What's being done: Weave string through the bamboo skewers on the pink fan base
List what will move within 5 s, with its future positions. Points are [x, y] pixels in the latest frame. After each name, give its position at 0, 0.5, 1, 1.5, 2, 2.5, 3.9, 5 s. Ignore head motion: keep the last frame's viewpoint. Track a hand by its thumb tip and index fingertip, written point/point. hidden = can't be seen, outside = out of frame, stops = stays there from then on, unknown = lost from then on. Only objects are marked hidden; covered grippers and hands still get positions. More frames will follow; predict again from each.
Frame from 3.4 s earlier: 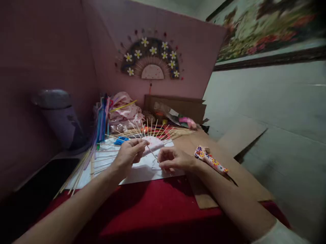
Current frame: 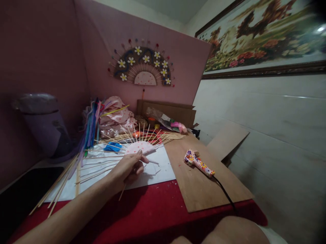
single bamboo skewer: [130, 176] [128, 157] [137, 156] [138, 158] [136, 158] [138, 159] [138, 161] [138, 162]
left hand: [145, 150]/[149, 162] [126, 137]/[136, 134] [122, 136]/[135, 137] [136, 146]/[136, 147] [134, 144]/[136, 147] [138, 147]/[140, 144] [139, 148]/[142, 146] [139, 148]/[142, 148]

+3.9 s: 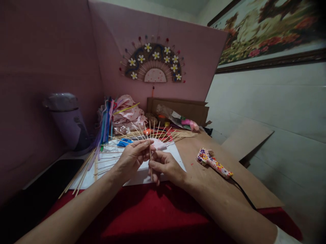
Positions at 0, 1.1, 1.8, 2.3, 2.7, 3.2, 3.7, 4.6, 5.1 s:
single bamboo skewer: [151, 156] [151, 157] [151, 157] [149, 156] [159, 153] [160, 149] [158, 153] [146, 158] [142, 155]
left hand: [152, 143]/[154, 142] [152, 144]/[154, 144] [153, 144]/[154, 143] [147, 139]/[147, 143] [146, 140]/[142, 144] outside [155, 151]/[156, 150] [144, 140]/[143, 143] [143, 139]/[139, 142]
right hand: [149, 162]/[153, 164] [148, 162]/[154, 163] [149, 161]/[154, 163] [147, 164]/[153, 166] [156, 150]/[160, 156] [157, 148]/[161, 154] [157, 149]/[158, 154] [150, 157]/[149, 169] [146, 173]/[147, 175]

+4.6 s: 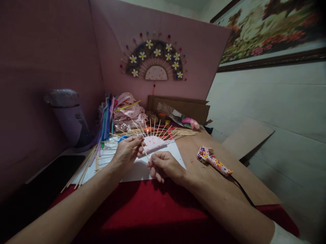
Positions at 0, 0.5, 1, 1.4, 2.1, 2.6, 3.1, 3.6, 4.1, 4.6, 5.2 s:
single bamboo skewer: [146, 155] [142, 152] [148, 153] [150, 153] [150, 153] [148, 154] [152, 151] [153, 146] [149, 149] [152, 145] [151, 146]
left hand: [145, 137]/[144, 140] [143, 136]/[140, 139] [148, 137]/[147, 138] [153, 145]/[152, 139] [150, 140]/[152, 142] [144, 140]/[141, 137] [152, 140]/[150, 143] [136, 131]/[136, 136] [143, 133]/[140, 138] [137, 147]/[134, 149] [135, 147]/[133, 153]
right hand: [150, 154]/[149, 165] [147, 169]/[147, 171] [146, 163]/[152, 168] [147, 160]/[152, 165] [147, 161]/[152, 162] [147, 163]/[153, 164] [150, 156]/[155, 159] [152, 155]/[156, 158] [151, 158]/[156, 160] [155, 151]/[157, 157] [155, 151]/[157, 157]

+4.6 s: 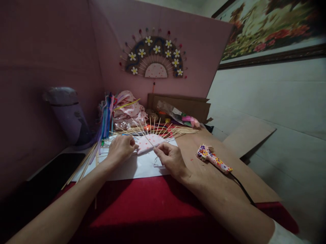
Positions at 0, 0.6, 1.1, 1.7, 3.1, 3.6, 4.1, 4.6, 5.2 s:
pink fan base with bamboo spokes: [150, 143] [149, 143] [148, 143] [149, 142] [153, 123] [169, 134] [174, 133] [170, 135] [169, 135]
single bamboo skewer: [151, 143] [150, 144] [158, 142] [157, 141] [165, 146] hidden hidden hidden hidden
left hand: [136, 145]/[134, 147] [134, 145]/[133, 151] [136, 143]/[135, 146] [145, 154]/[141, 144] [147, 138]/[144, 123] [157, 149]/[156, 129] [157, 144]/[156, 153] [157, 142]/[157, 150] [154, 139]/[155, 148]
right hand: [154, 149]/[157, 154] [154, 149]/[156, 155] [158, 143]/[159, 150] [158, 144]/[159, 150] [170, 139]/[170, 141] [163, 137]/[162, 136] [166, 135]/[167, 137] [162, 136]/[161, 140] [164, 137]/[163, 139]

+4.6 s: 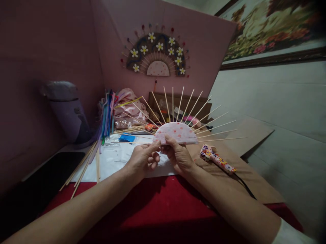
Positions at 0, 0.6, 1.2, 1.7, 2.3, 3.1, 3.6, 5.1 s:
left hand: [162, 141]/[161, 150] [158, 138]/[159, 148] [156, 140]/[159, 145] [154, 142]/[161, 145] stops

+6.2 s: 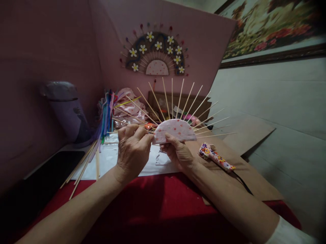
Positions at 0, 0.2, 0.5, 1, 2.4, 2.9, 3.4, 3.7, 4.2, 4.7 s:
left hand: [153, 138]/[154, 140] [152, 139]/[153, 141] [151, 139]/[152, 142] [149, 137]/[150, 138] [143, 130]/[144, 132] [155, 138]/[154, 141] [157, 140]/[159, 142] [154, 138]/[154, 140] [152, 137]/[152, 138] [147, 135]/[148, 138]
right hand: [166, 134]/[166, 135] [166, 135]/[165, 135] [165, 135]/[164, 135] [165, 135]/[165, 134] [173, 132]/[173, 133] [170, 132]/[170, 134] [170, 133]/[168, 133] [171, 132]/[169, 132] [167, 137]/[168, 134] [167, 136]/[167, 134]

